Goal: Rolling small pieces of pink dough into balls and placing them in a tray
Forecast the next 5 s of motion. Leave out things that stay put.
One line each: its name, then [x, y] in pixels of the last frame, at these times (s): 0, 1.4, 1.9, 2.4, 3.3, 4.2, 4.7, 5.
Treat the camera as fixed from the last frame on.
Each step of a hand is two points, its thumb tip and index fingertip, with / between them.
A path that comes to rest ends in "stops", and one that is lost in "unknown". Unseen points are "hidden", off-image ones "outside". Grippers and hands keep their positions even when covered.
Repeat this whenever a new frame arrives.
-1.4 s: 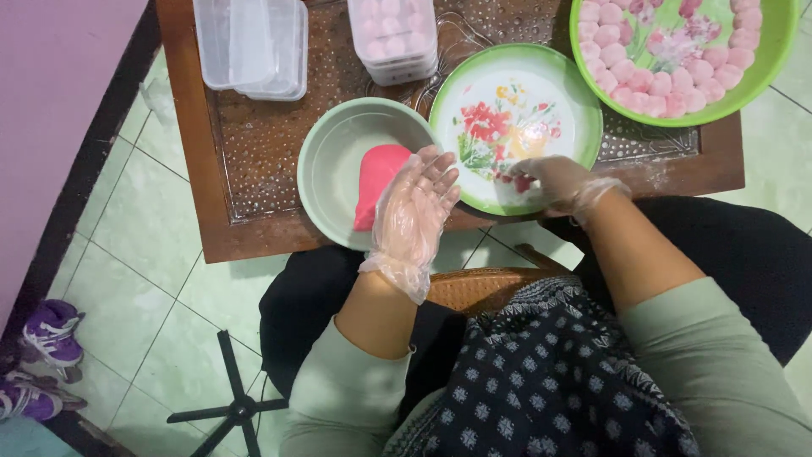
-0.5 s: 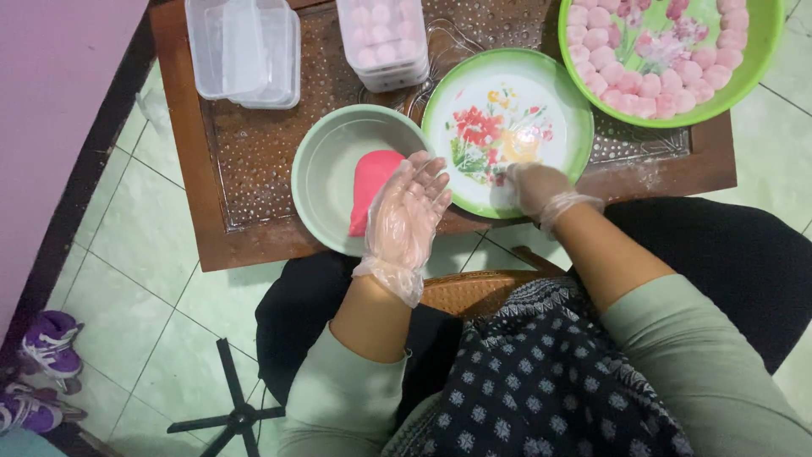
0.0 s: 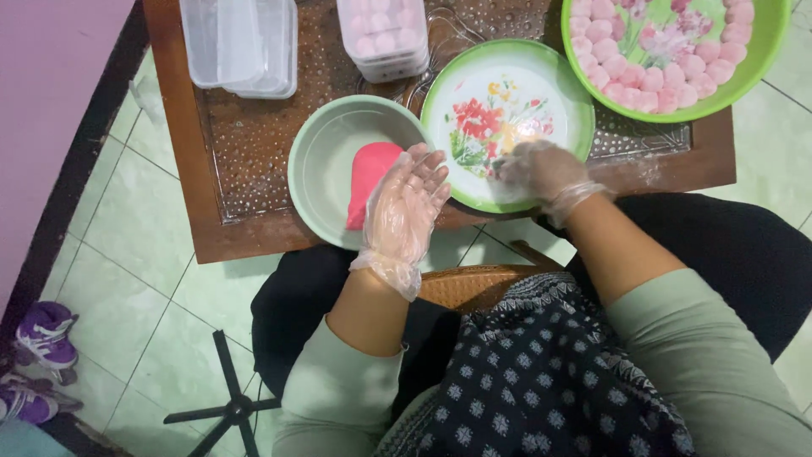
small pink dough ball: hidden hidden hidden hidden [481, 171] [495, 149] [500, 141] [491, 135]
right hand: [499, 179]/[505, 170] [497, 174]/[503, 178] [494, 188]/[495, 183] [496, 186]/[505, 178] [515, 156]/[515, 140] [488, 157]/[484, 136] [501, 135]/[491, 128] [497, 146]/[490, 139]

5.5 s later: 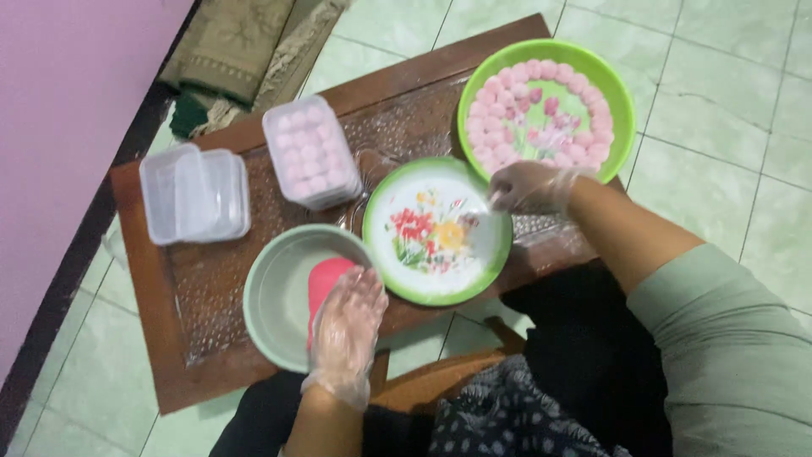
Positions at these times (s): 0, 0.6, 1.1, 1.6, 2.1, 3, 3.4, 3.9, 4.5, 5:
small pink dough ball: [479, 160] [542, 77] [537, 74] [537, 74] [537, 74] hidden hidden hidden hidden hidden
large lump of bright pink dough: [327, 287] [327, 287] [327, 287] [327, 287] [327, 287] [327, 287] [327, 287] [341, 283] [337, 282] [317, 306]
left hand: [344, 281]/[359, 270] [356, 280]/[370, 276] [353, 281]/[368, 277] [357, 277]/[371, 275] [358, 277]/[374, 275] [267, 338]/[276, 325] [216, 358]/[227, 338] [228, 343]/[241, 330] [293, 343]/[280, 336] [286, 341]/[275, 336]
right hand: [496, 214]/[490, 200] [541, 78]/[550, 74] [552, 78]/[539, 63] [544, 95]/[552, 98] [542, 85]/[540, 70] [423, 314]/[417, 303] [343, 344]/[332, 336] [323, 344]/[317, 334] [332, 331]/[324, 315] [318, 338]/[318, 323]

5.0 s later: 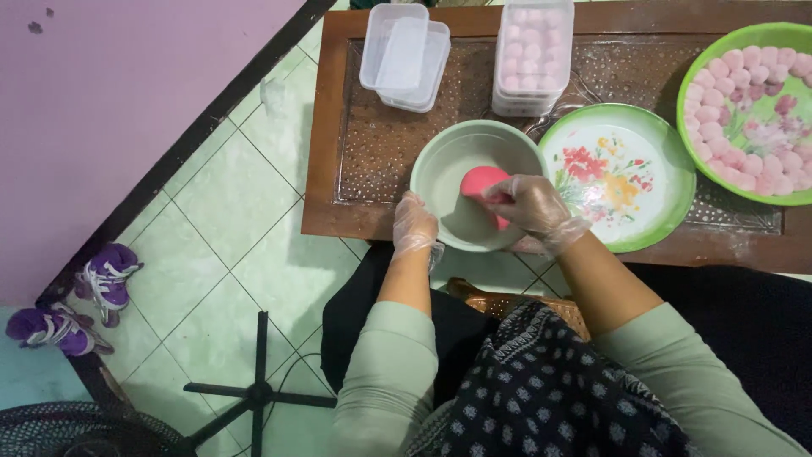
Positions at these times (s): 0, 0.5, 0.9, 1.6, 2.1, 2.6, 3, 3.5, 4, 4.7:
small piece of bright pink dough: hidden hidden hidden [502, 194] [508, 205] [507, 204] [506, 203] [509, 201] [508, 201] [516, 219]
left hand: [429, 214]/[421, 205] [436, 213]/[427, 203] [461, 207]/[435, 196] [502, 206]/[493, 209] [506, 201]/[499, 201] [481, 212]/[492, 200] [481, 213]/[493, 201] [495, 206]/[497, 206] [489, 210]/[497, 205] [497, 203]/[499, 203]
right hand: [486, 212]/[487, 201] [512, 197]/[507, 184] [509, 191]/[510, 176] [501, 204]/[496, 175] [512, 203]/[494, 179] [509, 210]/[498, 187] [511, 215]/[496, 190] [507, 213]/[498, 189] [499, 215]/[495, 197] [516, 224]/[511, 225]

